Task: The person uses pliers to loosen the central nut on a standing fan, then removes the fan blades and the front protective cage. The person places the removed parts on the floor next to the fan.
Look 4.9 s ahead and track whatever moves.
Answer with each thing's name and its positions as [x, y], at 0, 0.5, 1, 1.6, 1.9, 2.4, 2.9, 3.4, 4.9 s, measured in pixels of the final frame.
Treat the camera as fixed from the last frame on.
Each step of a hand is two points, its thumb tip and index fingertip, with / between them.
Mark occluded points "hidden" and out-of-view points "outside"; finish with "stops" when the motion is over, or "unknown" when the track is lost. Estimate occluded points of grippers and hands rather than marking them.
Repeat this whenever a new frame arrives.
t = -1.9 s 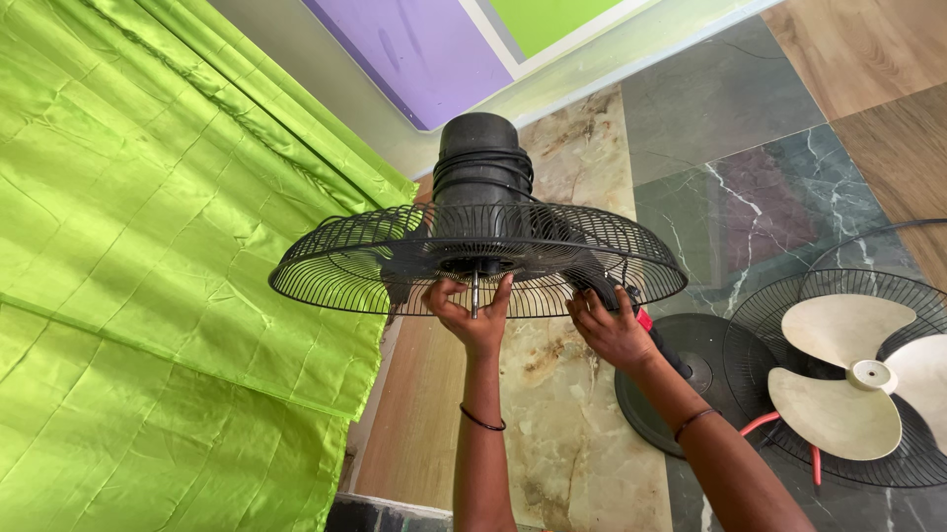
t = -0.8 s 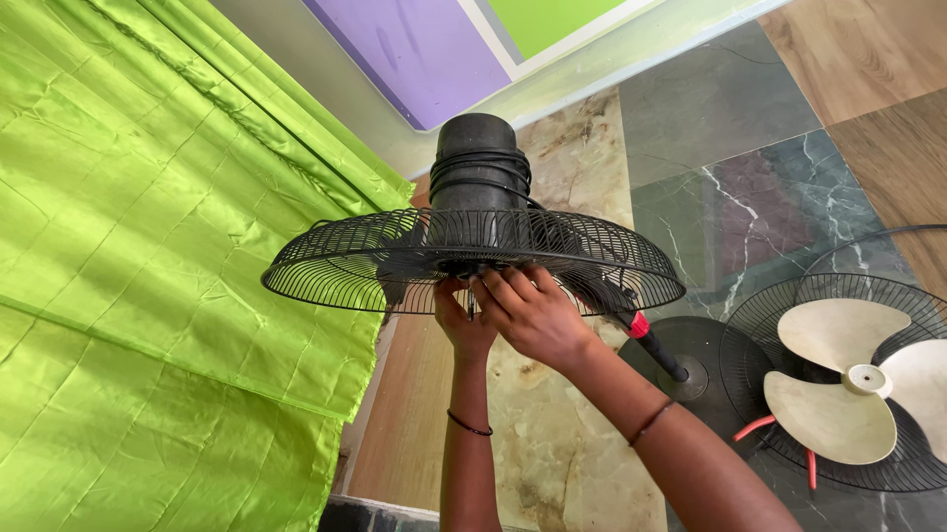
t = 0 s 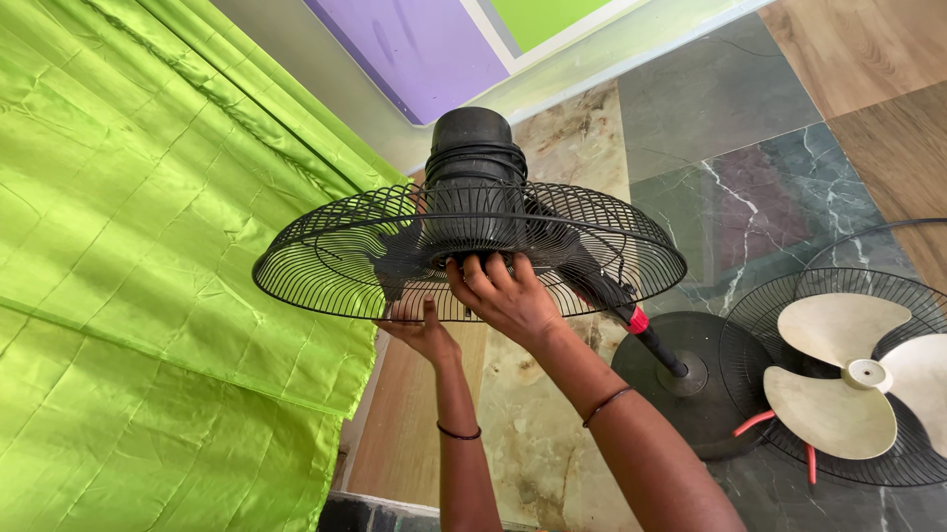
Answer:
black wire rear fan guard: [471, 253] [481, 255] [487, 256] [493, 256] [495, 254] [504, 260] [506, 254] [508, 252] [510, 247]
black plastic lock nut: [476, 265] [477, 263] [483, 268] [488, 266] [492, 265] [498, 269] [500, 262] stops
left hand: [430, 300]/[372, 314] [539, 309]/[494, 274] [570, 290]/[519, 266] [550, 308]/[527, 278] [545, 317]/[533, 289] [550, 329]/[543, 303] [557, 323]/[547, 295] [551, 324]/[554, 296] [565, 314]/[550, 288]
right hand: [477, 287]/[451, 262] [473, 307]/[461, 277] [479, 302]/[457, 273] [483, 301]/[461, 277] [517, 299]/[482, 276] [496, 300]/[466, 279] [506, 291]/[483, 256] [521, 299]/[478, 263] [497, 282]/[475, 260]

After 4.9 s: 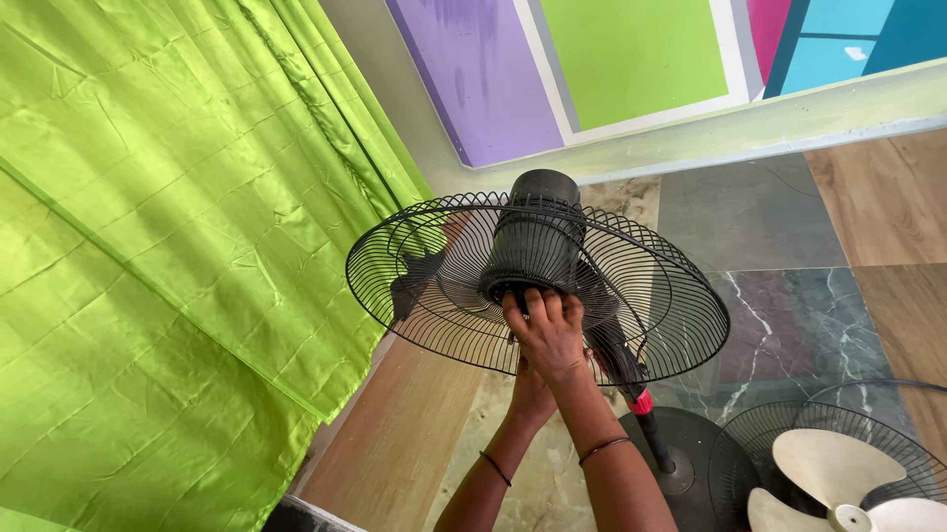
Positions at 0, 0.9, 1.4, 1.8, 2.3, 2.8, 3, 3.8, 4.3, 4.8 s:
black wire rear fan guard: [536, 290] [531, 297] [524, 300] [521, 301] [516, 305] [505, 344] [501, 373] [593, 464] [678, 480] [750, 485]
black plastic lock nut: [528, 300] [536, 453] hidden hidden hidden hidden hidden hidden hidden hidden
left hand: [569, 368]/[562, 339] [570, 392]/[563, 350] [569, 383]/[561, 349] [556, 383]/[554, 348] [548, 390]/[565, 361] [556, 401]/[568, 384] [559, 414]/[570, 398] [637, 496]/[636, 468] [667, 516]/[663, 487] outside/[700, 518]
right hand: [521, 318]/[508, 291] [524, 353]/[527, 321] [515, 378]/[521, 349] [511, 355]/[493, 323] [661, 325]/[674, 311] [674, 369]/[656, 361] [679, 410]/[672, 388] [740, 438]/[735, 433] [846, 494]/[843, 491] outside

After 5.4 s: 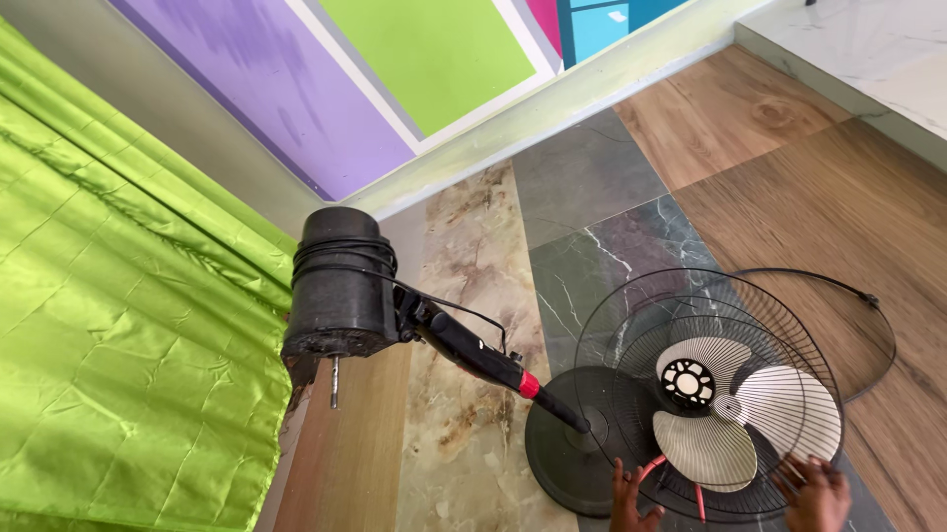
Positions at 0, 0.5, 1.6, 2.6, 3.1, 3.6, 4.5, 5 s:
black wire rear fan guard: [695, 387] [714, 397] [726, 405] stops
black fan motor on pedestal stand: [343, 285] [343, 285] [343, 285] [364, 279] [364, 283] [367, 278] [366, 275] [371, 265]
left hand: [669, 496]/[642, 449] [697, 520]/[673, 473] [639, 453]/[587, 419] [528, 356]/[470, 350] [532, 355]/[474, 347] [535, 358]/[483, 345] [539, 370]/[518, 343] [529, 383]/[519, 338]
right hand: [815, 448]/[816, 446] [769, 450]/[787, 463] [689, 436]/[707, 428] [544, 412]/[562, 373] [522, 385]/[534, 355] [525, 385]/[541, 360] [525, 390]/[543, 364] [534, 388]/[539, 358]

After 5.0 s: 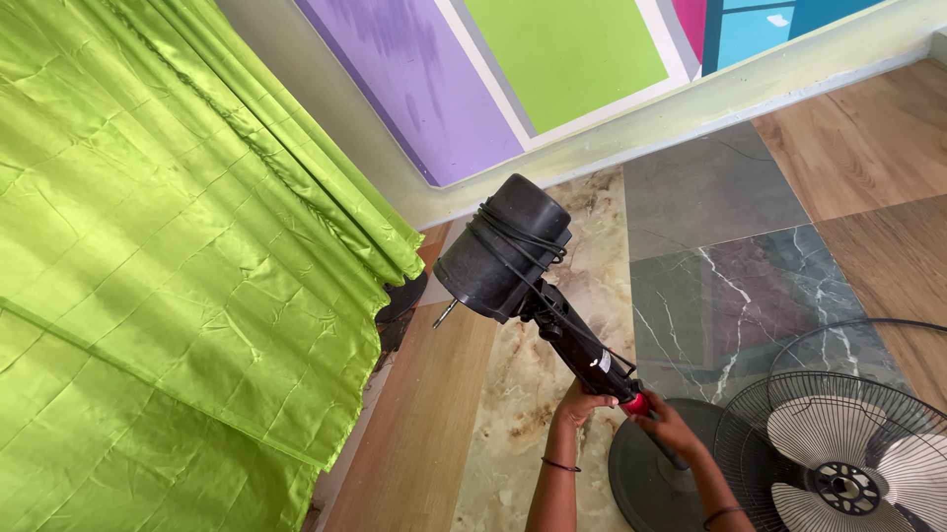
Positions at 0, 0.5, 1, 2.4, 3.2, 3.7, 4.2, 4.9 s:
left hand: [621, 402]/[615, 353] [625, 384]/[621, 360] stops
right hand: [623, 408]/[632, 378] [633, 370]/[641, 378] [632, 373]/[638, 376] [632, 365]/[640, 376] [631, 361]/[637, 373] [636, 370]/[643, 384] stops

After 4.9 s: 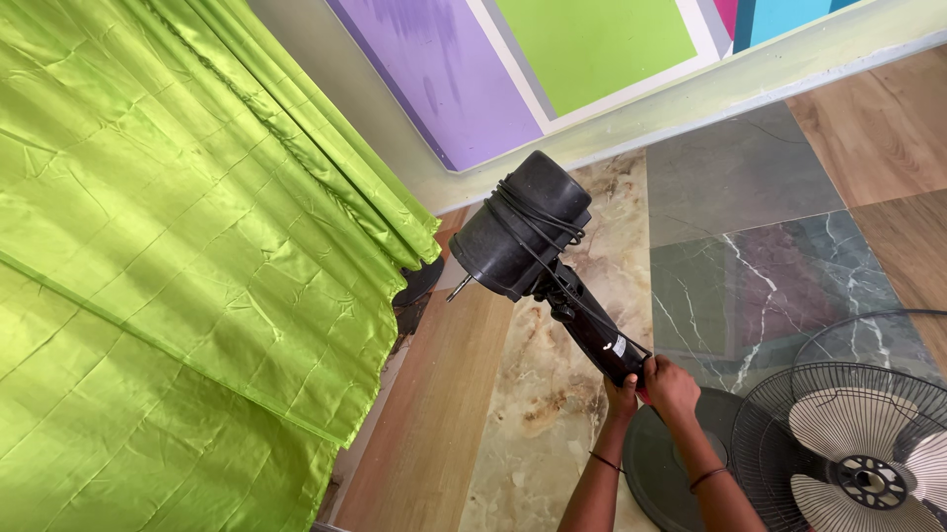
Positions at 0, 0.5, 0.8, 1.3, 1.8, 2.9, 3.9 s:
black fan motor on pedestal stand: [522, 228] [532, 229] [521, 225] [522, 227] [506, 245] [503, 255] [504, 252]
left hand: [637, 368]/[624, 344] [644, 372]/[642, 349] [636, 364]/[637, 347] [616, 372]/[615, 325] [639, 360]/[598, 329] [647, 365]/[607, 338] [647, 371]/[609, 341]
right hand: [649, 355]/[655, 368] [657, 361]/[660, 365] [623, 394]/[654, 359] [630, 389]/[653, 366] stops

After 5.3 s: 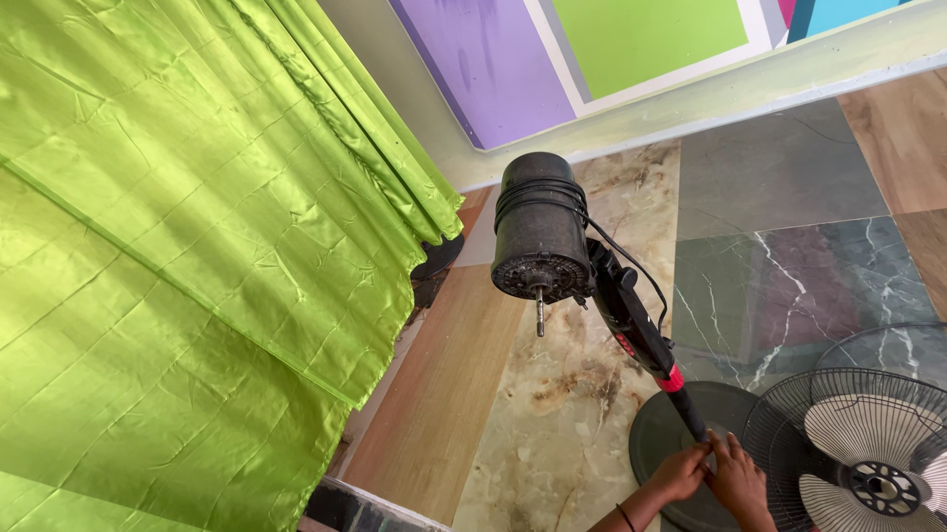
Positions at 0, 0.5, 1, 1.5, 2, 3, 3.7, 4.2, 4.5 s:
black wire rear fan guard: [879, 483] [879, 483] [879, 483] [879, 483] [898, 477] [875, 471] [926, 430] [820, 402] [750, 406]
left hand: [714, 460]/[722, 435] outside/[798, 511] outside/[810, 531] outside/[804, 517] [799, 502]/[806, 517] [790, 524]/[770, 488] [777, 507]/[778, 452] [688, 480]/[679, 435] [633, 457]/[629, 432]
right hand: [695, 460]/[706, 416] [757, 507]/[788, 473] outside/[809, 519] outside [811, 526]/[807, 521] outside outside outside outside/[896, 491]

